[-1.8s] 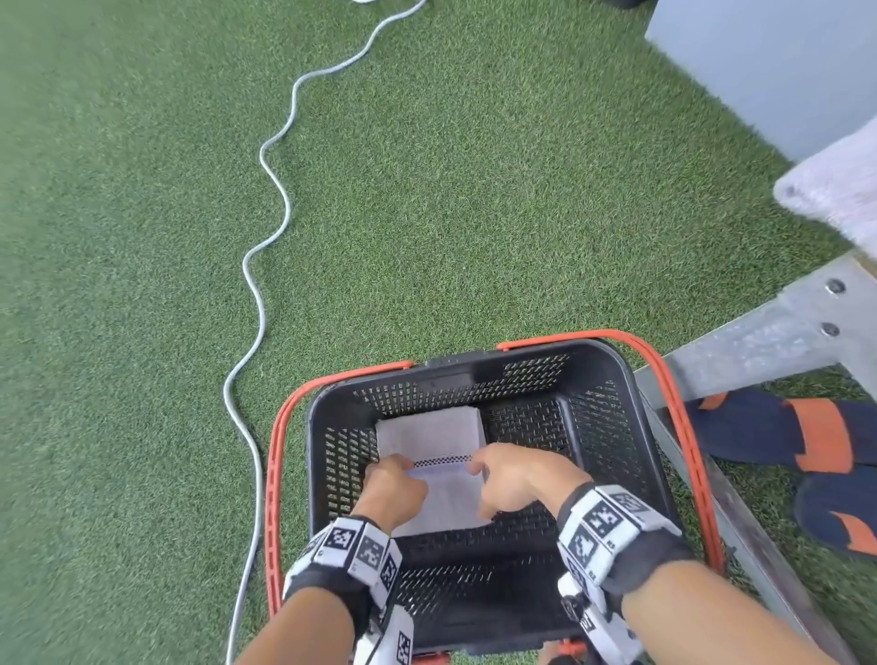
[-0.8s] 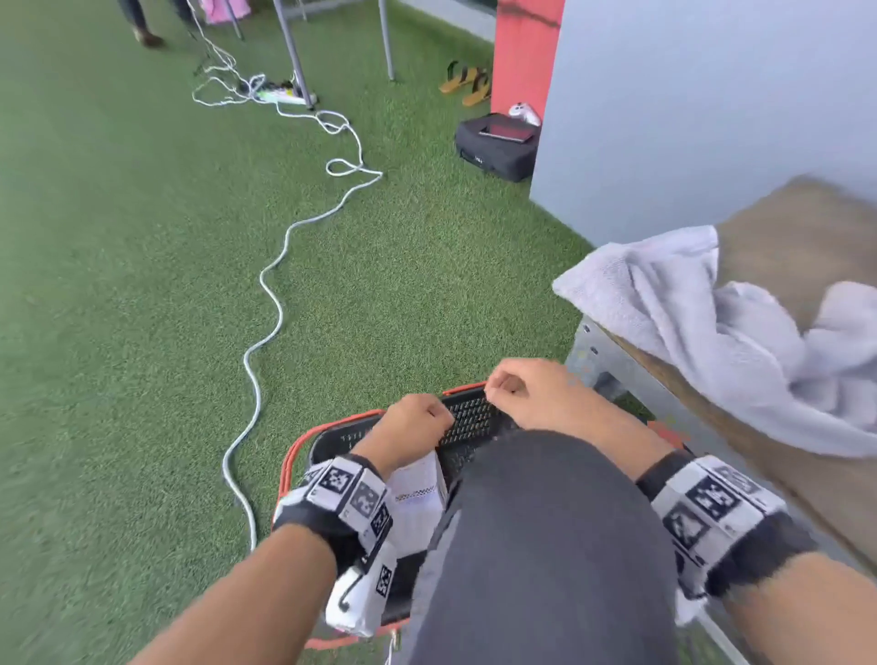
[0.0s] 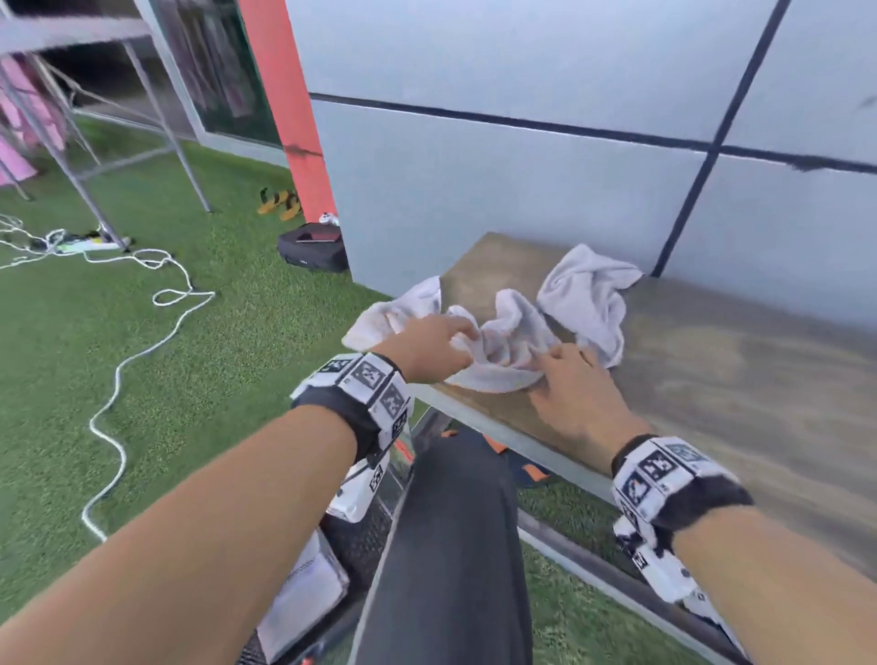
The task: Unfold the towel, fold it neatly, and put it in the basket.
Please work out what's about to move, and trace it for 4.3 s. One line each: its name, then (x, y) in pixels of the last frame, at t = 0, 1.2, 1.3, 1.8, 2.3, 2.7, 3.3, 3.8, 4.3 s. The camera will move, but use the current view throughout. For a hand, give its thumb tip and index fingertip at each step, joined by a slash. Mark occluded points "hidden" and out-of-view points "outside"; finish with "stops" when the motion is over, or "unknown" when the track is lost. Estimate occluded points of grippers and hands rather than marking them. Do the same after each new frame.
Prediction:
light grey towel with checkered stripe: (473, 340) (739, 336) (751, 335) (673, 370) (726, 397) (740, 426) (768, 389) (773, 399) (756, 413)
left hand: (462, 354)/(481, 343) (818, 247)/(731, 257) (822, 243)/(767, 241) (805, 234)/(802, 240) (830, 301)/(756, 282) outside (823, 205)/(785, 215) (830, 236)/(854, 247) (789, 302)/(731, 325)
right hand: (537, 391)/(533, 355) outside outside outside outside outside outside outside outside

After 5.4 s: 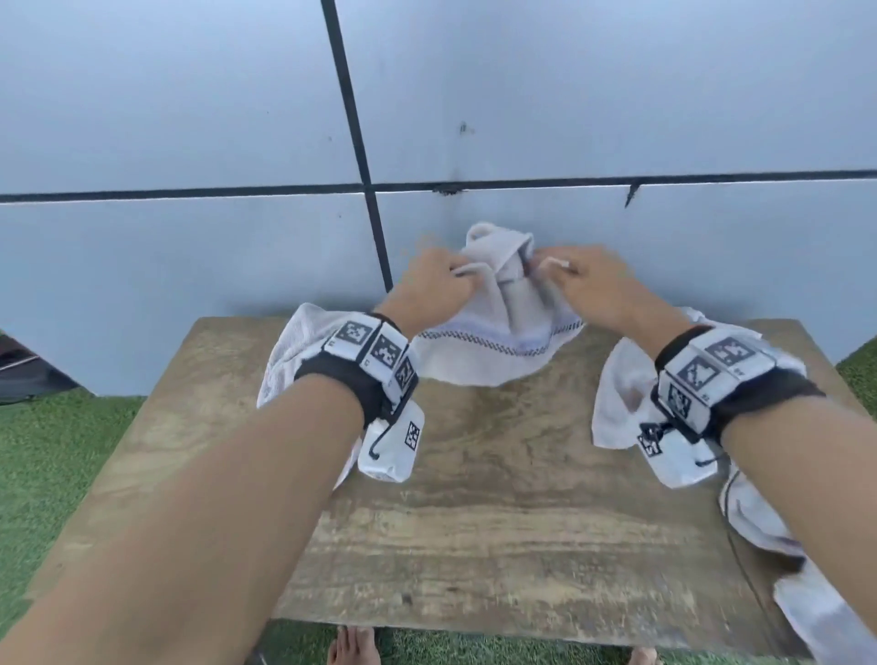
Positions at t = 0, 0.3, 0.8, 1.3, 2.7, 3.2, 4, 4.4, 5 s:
light grey towel with checkered stripe: (499, 313) (486, 227) (475, 212) (485, 272) (508, 572) (492, 491) (488, 446) (494, 457) (494, 480)
left hand: (464, 277)/(453, 290) (394, 162)/(394, 188) (382, 124)/(391, 140) (356, 259)/(383, 255) (331, 525)/(337, 523) (354, 403)/(355, 417) (388, 350)/(393, 345) (470, 397)/(475, 371) (523, 427)/(512, 421)
right hand: (548, 263)/(545, 278) (593, 151)/(620, 183) (588, 138)/(579, 164) (607, 214)/(602, 243) (701, 568)/(681, 584) (620, 400)/(618, 417) (548, 353)/(561, 355) (524, 385)/(528, 369) (521, 428)/(506, 420)

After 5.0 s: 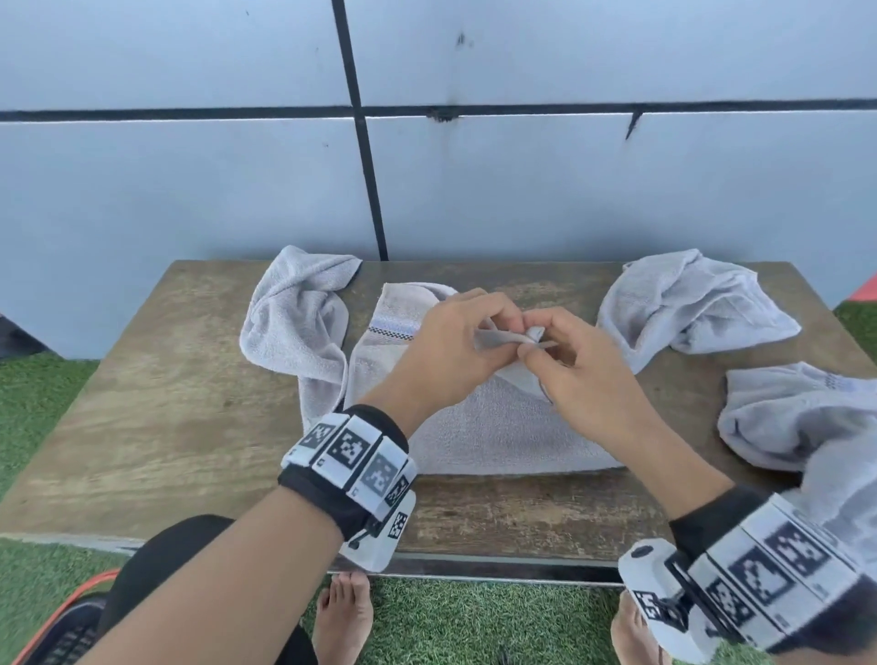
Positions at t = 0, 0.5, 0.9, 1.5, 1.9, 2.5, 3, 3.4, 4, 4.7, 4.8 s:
light grey towel with checkered stripe: (493, 398) (482, 402) (486, 401) (490, 399) (486, 401) (484, 403) (486, 403) (494, 403) (509, 393) (514, 388) (510, 386)
left hand: (524, 345)/(513, 338) (500, 335)/(487, 336) (498, 322)/(487, 325) (484, 315)/(492, 318) (485, 321)/(486, 328) (491, 321)/(482, 334) (491, 321)/(487, 332) (503, 345)/(489, 353) (445, 350)/(428, 360) (387, 400)/(374, 405) (371, 395)/(363, 406)
right hand: (522, 343)/(507, 333) (499, 316)/(491, 323) (515, 314)/(506, 323) (516, 320)/(507, 323) (516, 325)/(504, 332) (499, 318)/(504, 337) (504, 318)/(507, 336) (518, 318)/(519, 333) (579, 262)/(572, 287) (611, 256)/(601, 279) (610, 259)/(601, 280)

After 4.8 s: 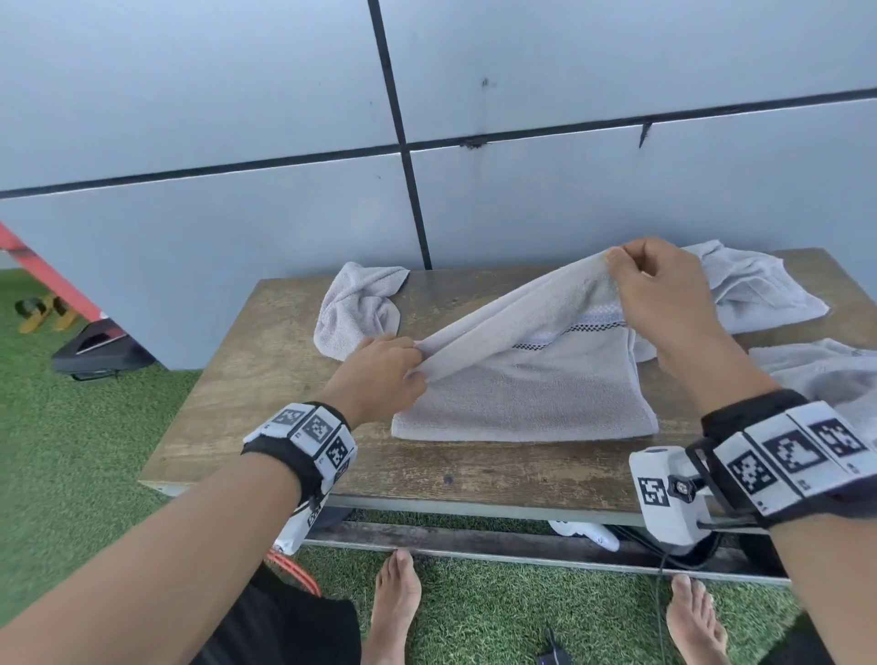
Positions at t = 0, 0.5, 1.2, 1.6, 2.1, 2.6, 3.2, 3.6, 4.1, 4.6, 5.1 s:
light grey towel with checkered stripe: (534, 359) (517, 357) (513, 363) (514, 366) (531, 330) (528, 261) (540, 302) (550, 233) (533, 451) (526, 423) (525, 421)
left hand: (420, 373)/(413, 383) (386, 333)/(370, 346) (374, 333)/(383, 347) (374, 332)/(383, 342) (392, 235)/(388, 244) (368, 175)/(360, 199) (372, 183)/(372, 199) (368, 133)/(371, 157) (405, 428)/(402, 448) (409, 369)/(396, 389) (422, 368)/(414, 379)
right hand: (612, 248)/(607, 266) (632, 253)/(626, 272) (641, 272)/(634, 287) (652, 279)/(642, 292) (728, 193)/(712, 214) (773, 100)/(746, 133) (766, 129)/(745, 173) (803, 87)/(769, 123) (682, 437)/(683, 462) (651, 353)/(656, 371) (632, 359)/(640, 374)

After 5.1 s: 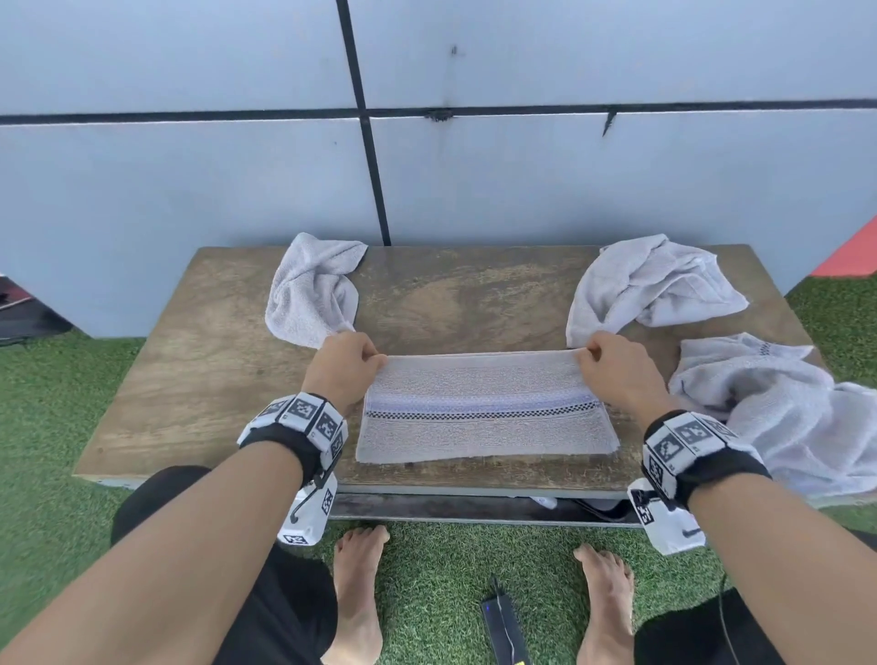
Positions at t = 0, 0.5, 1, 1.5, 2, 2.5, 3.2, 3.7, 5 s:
left hand: (383, 355)/(375, 365) (383, 369)/(376, 370) (378, 343)/(372, 338) (378, 427)/(374, 407) (379, 408)/(366, 423) (370, 408)/(365, 412) (367, 425)/(361, 424) (466, 376)/(468, 347) (419, 376)/(405, 340)
right hand: (583, 349)/(589, 362) (572, 360)/(582, 360) (603, 343)/(604, 335) (625, 427)/(604, 415) (609, 419)/(630, 439) (608, 415)/(632, 444) (607, 451)/(631, 463) (512, 389)/(513, 354) (530, 388)/(568, 350)

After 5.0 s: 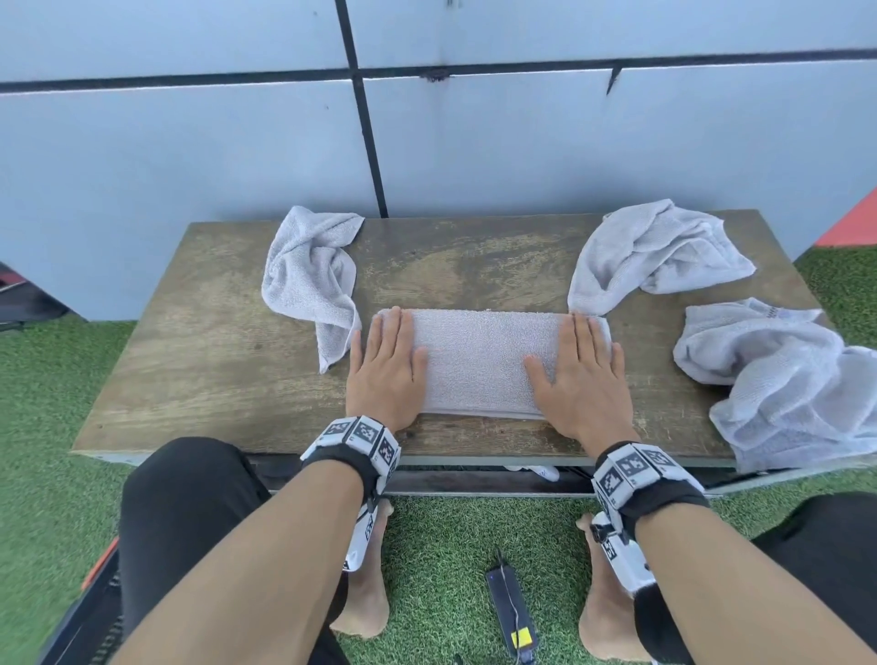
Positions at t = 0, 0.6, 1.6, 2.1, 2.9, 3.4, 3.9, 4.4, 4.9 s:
light grey towel with checkered stripe: (482, 362) (481, 365) (460, 378) (465, 392) (467, 392) (467, 392) (470, 392) (467, 395) (474, 353)
left hand: (419, 347)/(405, 311) (418, 352)/(390, 319) (457, 417)/(425, 367) (383, 451)/(440, 392) (383, 460)/(439, 394) (399, 461)/(435, 396) (435, 456)/(435, 427) (430, 380)/(414, 410) (429, 315)/(419, 338)
right hand: (533, 356)/(571, 318) (539, 358)/(583, 324) (525, 389)/(509, 335) (539, 420)/(508, 371) (526, 464)/(505, 398) (518, 455)/(505, 402) (514, 450)/(499, 423) (510, 380)/(521, 410) (509, 322)/(522, 351)

